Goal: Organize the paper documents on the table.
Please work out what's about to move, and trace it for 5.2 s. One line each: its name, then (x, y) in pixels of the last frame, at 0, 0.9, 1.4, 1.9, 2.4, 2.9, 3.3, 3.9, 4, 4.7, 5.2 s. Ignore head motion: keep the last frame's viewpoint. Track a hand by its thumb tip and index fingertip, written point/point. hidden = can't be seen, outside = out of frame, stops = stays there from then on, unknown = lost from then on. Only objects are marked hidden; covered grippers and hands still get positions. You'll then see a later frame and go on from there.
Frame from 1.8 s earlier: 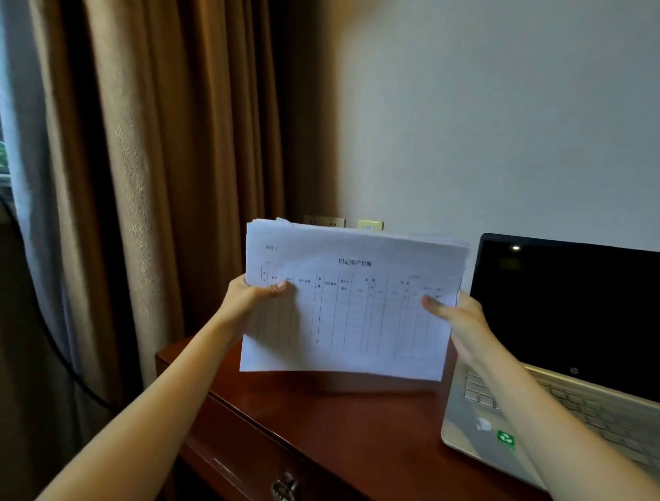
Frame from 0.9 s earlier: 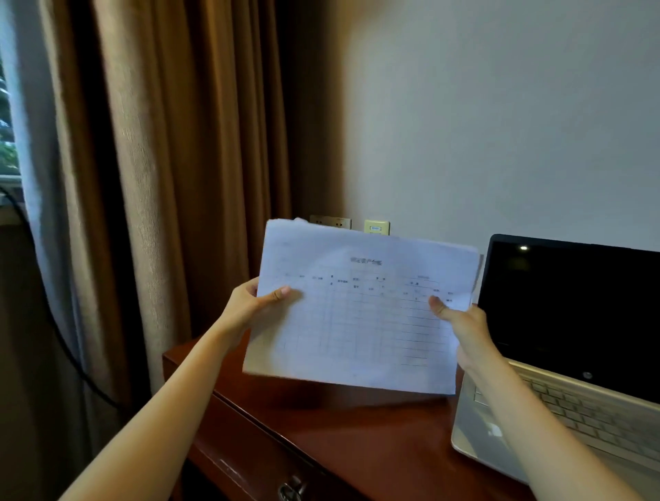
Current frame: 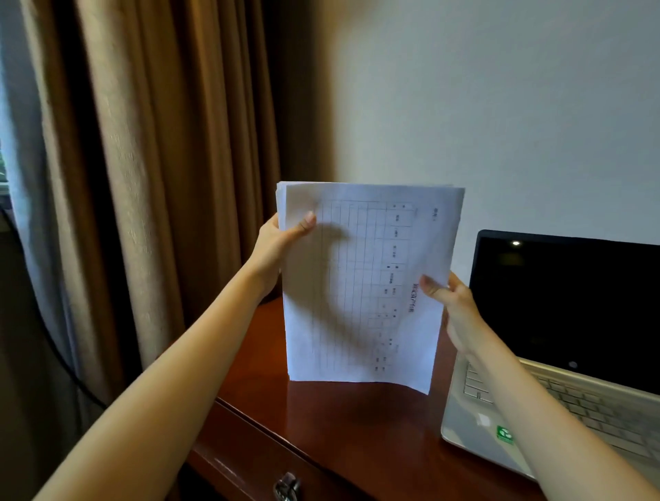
thick paper stack with printed table form: (366, 284) (349, 286) (311, 263) (310, 334) (317, 354) stops
left hand: (322, 215)/(316, 211) (318, 276)/(318, 267) (277, 272)/(273, 270) (271, 338)/(264, 352) (278, 357)/(269, 359) (280, 360)/(248, 349) (280, 360)/(238, 327) (310, 353)/(308, 313) (330, 346)/(326, 306) (518, 348)/(495, 306) outside
right hand: (411, 278)/(413, 263) (372, 321)/(391, 309) (375, 318)/(373, 313) (355, 347)/(360, 338) (353, 360)/(380, 355) (368, 361)/(395, 350) (374, 366)/(405, 350) (375, 365)/(396, 340) (386, 359)/(405, 332) (552, 375)/(569, 344) outside

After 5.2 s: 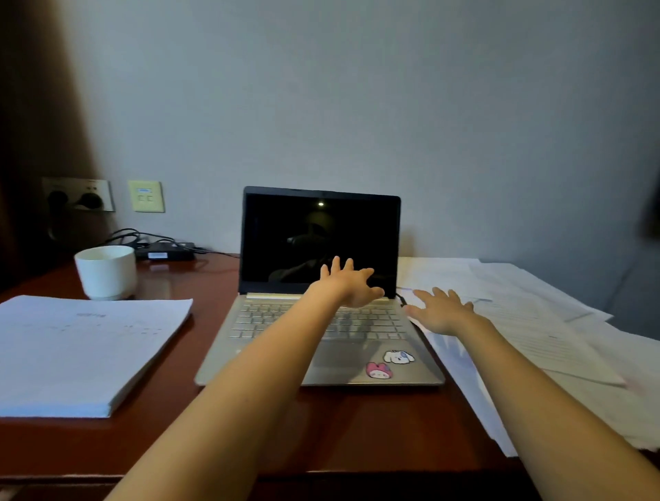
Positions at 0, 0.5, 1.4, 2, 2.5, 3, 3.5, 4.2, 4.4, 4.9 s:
bunch of printed text pages: (536, 336) (536, 336) (520, 325) (523, 323) (514, 334) (538, 348) (535, 342) (540, 319) (535, 322) (547, 352)
left hand: (381, 289)/(369, 265) (473, 331)/(460, 309) (530, 367)/(509, 339) (537, 367)/(516, 330) (506, 357)/(521, 346) (501, 370)/(519, 362) (507, 363)/(514, 353) (489, 338)/(516, 310) (492, 355)/(532, 332) (561, 385)/(553, 359)
right hand: (404, 304)/(414, 286) (499, 332)/(512, 320) (589, 353)/(613, 354) (591, 360)/(583, 362) (536, 404)/(533, 376) (585, 399)/(655, 408) (632, 396)/outside (617, 391)/(605, 386) (607, 385)/(603, 390) (598, 396)/(595, 389)

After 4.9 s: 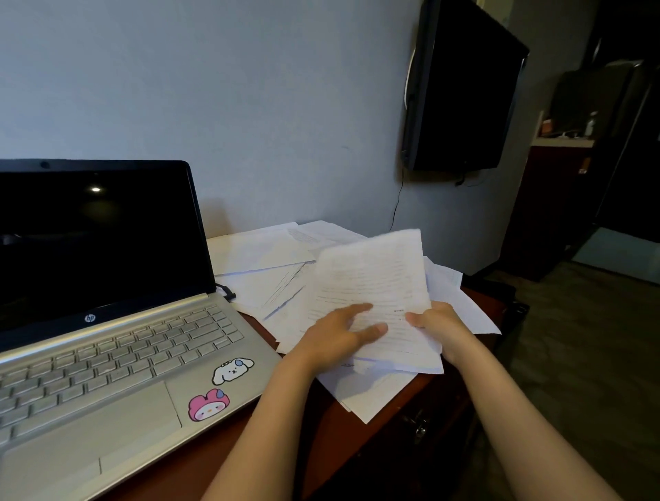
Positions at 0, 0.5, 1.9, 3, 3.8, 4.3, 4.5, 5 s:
bunch of printed text pages: (371, 300) (390, 230) (396, 225) (153, 183) outside hidden hidden hidden
left hand: (386, 325)/(374, 302) (312, 268)/(312, 249) (343, 237)/(333, 228) (144, 223)/(133, 208) outside unknown
right hand: (407, 318)/(403, 312) (429, 274)/(427, 263) (462, 230)/(439, 226) (275, 249)/(280, 224) outside outside outside outside

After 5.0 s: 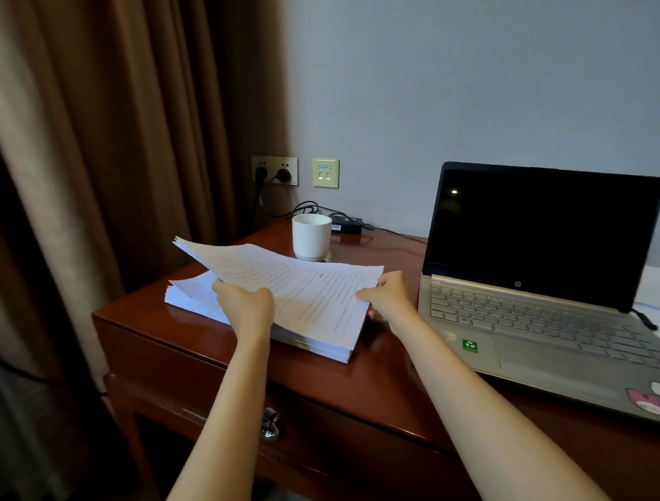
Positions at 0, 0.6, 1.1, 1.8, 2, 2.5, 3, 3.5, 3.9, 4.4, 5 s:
bunch of printed text pages: (289, 289) (269, 291) (304, 295) (304, 295) (304, 295) (304, 295) hidden hidden hidden hidden hidden
left hand: (258, 296)/(230, 274) (313, 284)/(297, 240) (433, 304)/(425, 262) (635, 340)/(607, 303) outside outside outside outside outside outside outside
right hand: (359, 296)/(376, 285) (374, 285)/(382, 271) (465, 288)/(474, 261) (643, 344)/(650, 324) outside outside outside outside outside outside outside

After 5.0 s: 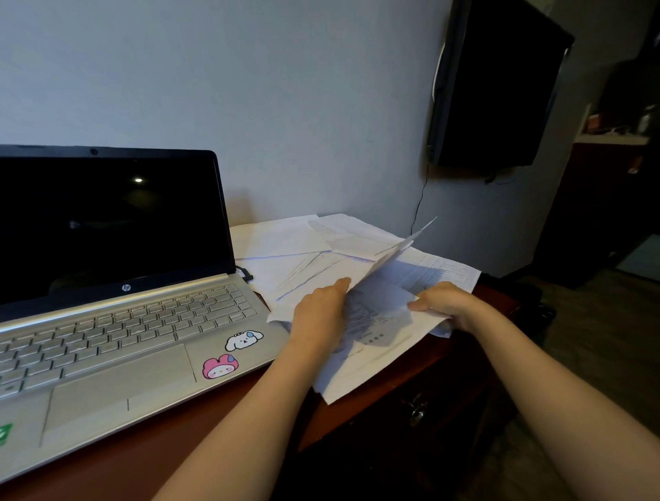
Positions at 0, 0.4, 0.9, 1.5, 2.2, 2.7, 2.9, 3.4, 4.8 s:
bunch of blank-faced white sheets: (361, 289) (382, 294) (393, 303) (427, 279) (401, 212) (394, 247) (396, 252) (390, 246) (313, 227)
left hand: (335, 298)/(343, 280) (353, 302)/(359, 278) (397, 323)/(407, 310) (358, 282)/(363, 274) (305, 215)/(303, 205) (310, 230)/(304, 215) (313, 225)/(298, 209) (314, 225)/(301, 203) (247, 255)/(249, 246)
right hand: (413, 311)/(423, 307) (472, 301)/(476, 304) (440, 291)/(429, 294) (480, 250)/(454, 269) (467, 247)/(475, 236) (457, 265)/(486, 255) (452, 268)/(466, 263) (452, 248)/(458, 241) (386, 244)/(393, 244)

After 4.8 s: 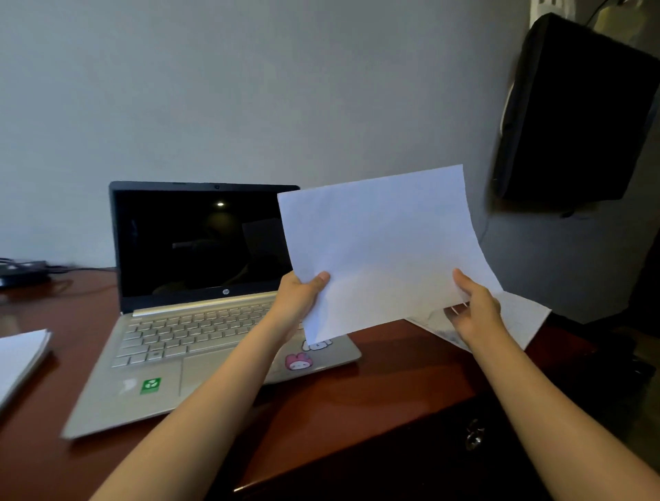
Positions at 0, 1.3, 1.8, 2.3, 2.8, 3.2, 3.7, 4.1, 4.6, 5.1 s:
bunch of blank-faced white sheets: (384, 253) (116, 274) outside outside outside outside outside stops
left hand: (324, 273)/(326, 266) outside outside outside outside outside (37, 338)/(11, 274) (187, 315)/(182, 274) (302, 300)/(297, 280) (377, 316)/(371, 299)
right hand: (446, 273)/(453, 274) (206, 312)/(218, 285) (69, 351)/(73, 328) outside outside outside (83, 342)/(84, 321) (205, 320)/(216, 288) (341, 307)/(348, 295) (411, 311)/(421, 298)

